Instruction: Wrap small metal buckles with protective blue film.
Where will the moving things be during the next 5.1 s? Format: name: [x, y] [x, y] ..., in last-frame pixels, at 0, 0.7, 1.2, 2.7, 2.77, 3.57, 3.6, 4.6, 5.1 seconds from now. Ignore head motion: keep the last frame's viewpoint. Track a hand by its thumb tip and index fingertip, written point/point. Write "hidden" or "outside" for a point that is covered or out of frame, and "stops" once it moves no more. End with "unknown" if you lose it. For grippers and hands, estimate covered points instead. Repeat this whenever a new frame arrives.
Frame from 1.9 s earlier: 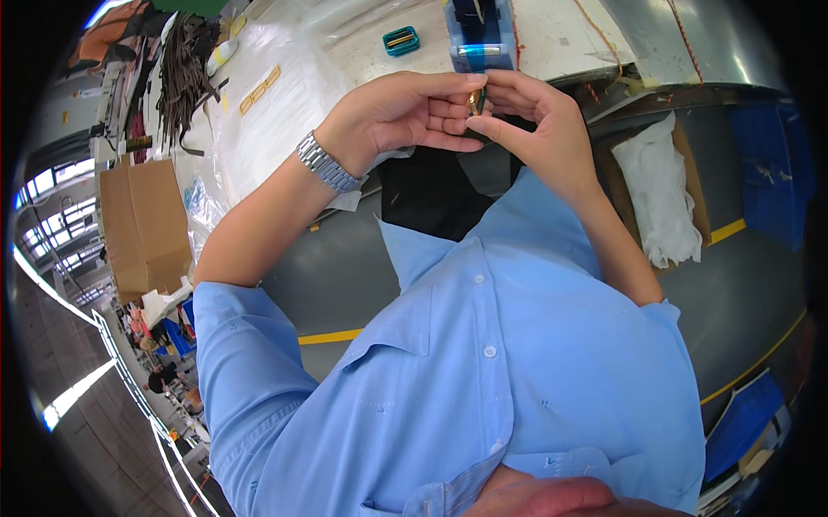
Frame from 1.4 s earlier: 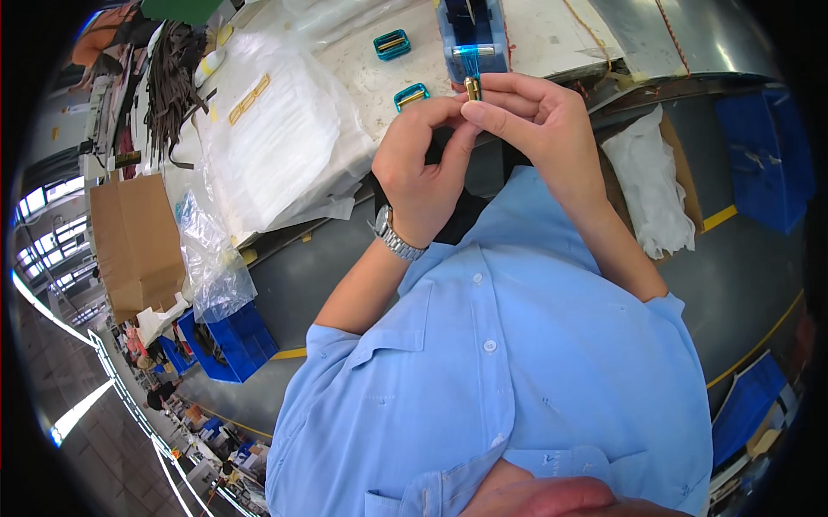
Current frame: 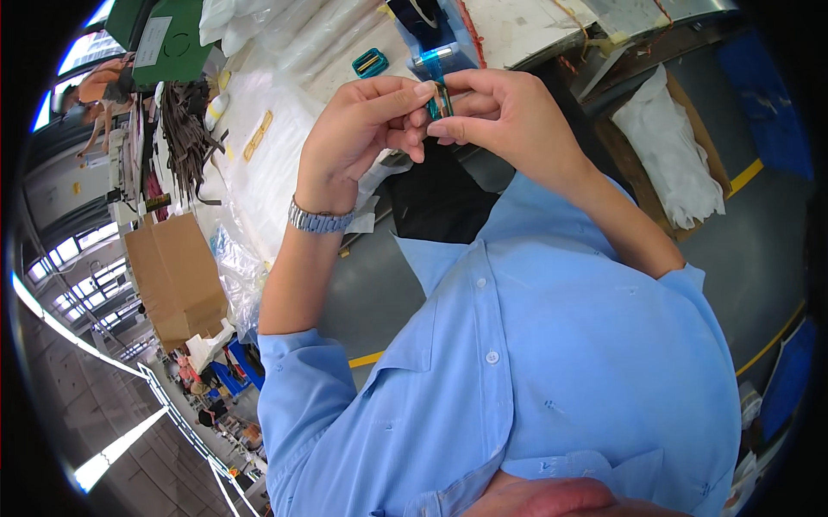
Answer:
gold metal buckle: [440, 102] [438, 90] [438, 80] [442, 148] [447, 148] [397, 110] stops
gold metal buckle: [267, 120] [267, 120] [267, 120] [267, 120] [267, 120] [267, 120] [267, 120] [313, 122] [357, 126]
left hand: [421, 78]/[423, 103] [429, 72]/[423, 100] [444, 108]/[433, 96] [429, 158]/[443, 149] [436, 159]/[446, 148] [379, 120]/[364, 104] [365, 117]/[350, 103] [264, 111]/[262, 109] [327, 129]/[345, 124]
right hand: [441, 128]/[435, 96] [436, 110]/[430, 87] [433, 101]/[429, 92] [470, 126]/[454, 128] [467, 128]/[454, 131] [499, 95]/[482, 91] [511, 76]/[492, 72] [435, 45]/[447, 50] [465, 125]/[464, 131]

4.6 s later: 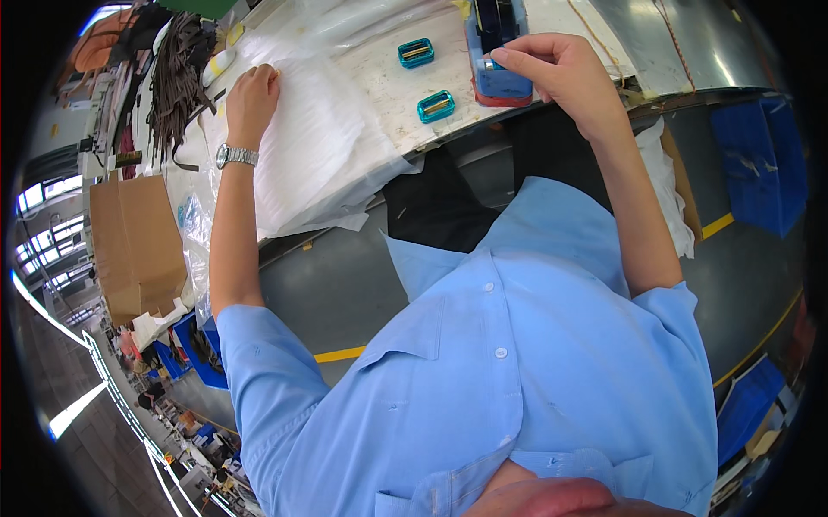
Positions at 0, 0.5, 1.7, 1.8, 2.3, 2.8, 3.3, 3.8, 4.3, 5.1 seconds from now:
gold metal buckle: [340, 96] [404, 111] [503, 140] [505, 141] [497, 141] [492, 125] [495, 119] [502, 133] [498, 118] [496, 98]
left hand: [272, 76]/[270, 74] [371, 104]/[388, 105] [505, 140]/[502, 132] [506, 144]/[503, 133] [489, 125]/[498, 135] [478, 103]/[486, 124] [486, 145]/[483, 130] [494, 147]/[496, 146] [486, 95]/[483, 117] [481, 126]/[476, 92]
right hand: [497, 55]/[498, 62] [514, 138]/[507, 144] [501, 161]/[497, 152] [502, 160]/[496, 152] [510, 181]/[504, 140] [491, 155]/[484, 106] [491, 143]/[483, 118] [505, 156]/[491, 151] [499, 146]/[488, 98] [486, 118]/[479, 103]

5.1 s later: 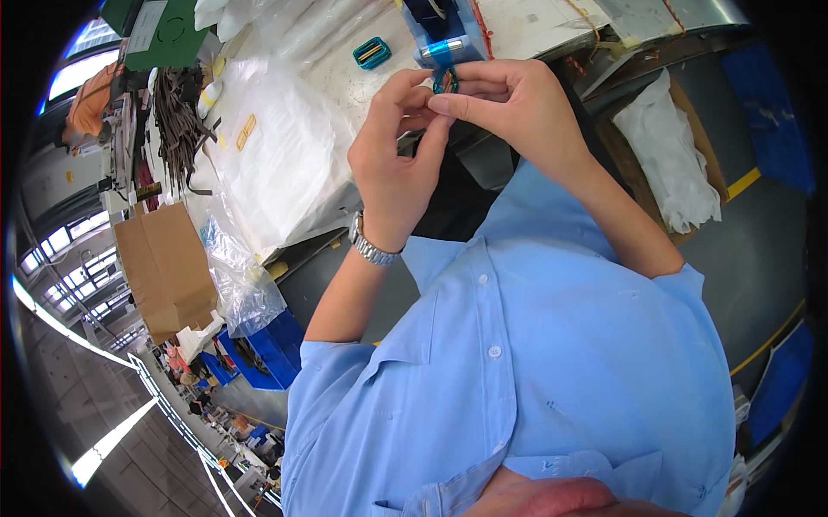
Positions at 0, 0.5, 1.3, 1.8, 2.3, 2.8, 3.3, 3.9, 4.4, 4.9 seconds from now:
gold metal buckle: [445, 83] [449, 82] [453, 148] [394, 103] stops
gold metal buckle: [242, 140] [242, 140] [242, 140] [242, 140] [245, 137] [225, 122] [393, 102] [463, 130] [459, 128] [458, 120]
left hand: [443, 113]/[427, 80] [445, 105]/[441, 72] [448, 159]/[442, 129] [398, 113]/[383, 95] [243, 139]/[243, 137] [226, 126]/[225, 121] [368, 111]/[383, 100] [445, 132]/[459, 128] [440, 126]/[460, 120] [436, 110]/[458, 110]
right hand: [440, 105]/[437, 90] [440, 97]/[435, 86] [464, 144]/[449, 127] [473, 130]/[458, 115] [521, 22]/[501, 16] [442, 39]/[457, 46] [465, 106]/[464, 110] [479, 149]/[470, 148] [489, 163]/[491, 144] [458, 151]/[442, 104]

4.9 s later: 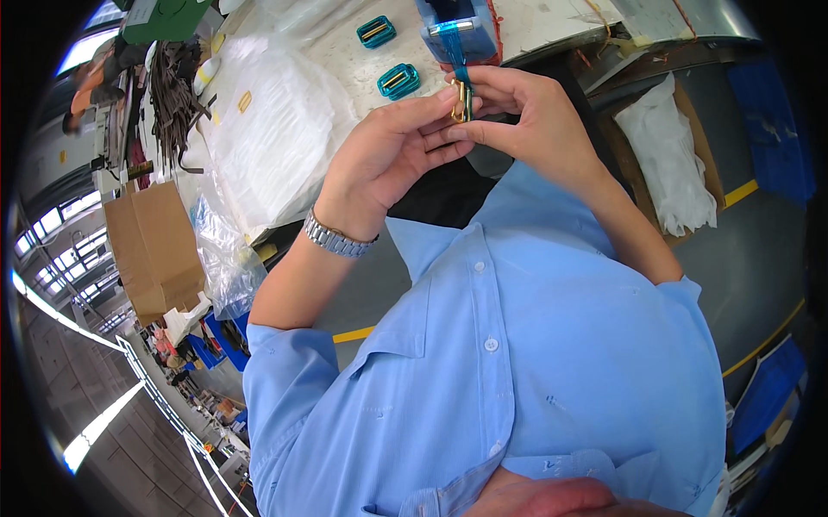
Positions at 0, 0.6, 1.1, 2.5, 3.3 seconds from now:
gold metal buckle: [462, 101] [463, 87] [463, 92] [451, 57] [462, 61]
left hand: [439, 90]/[462, 92] [465, 114]/[459, 98] [458, 107]/[461, 102] [455, 87]/[443, 74] [465, 79]/[469, 74]
right hand: [460, 133]/[446, 84] [454, 109]/[446, 89] [468, 114]/[457, 116] [449, 77]/[444, 68] [480, 71]/[470, 56]

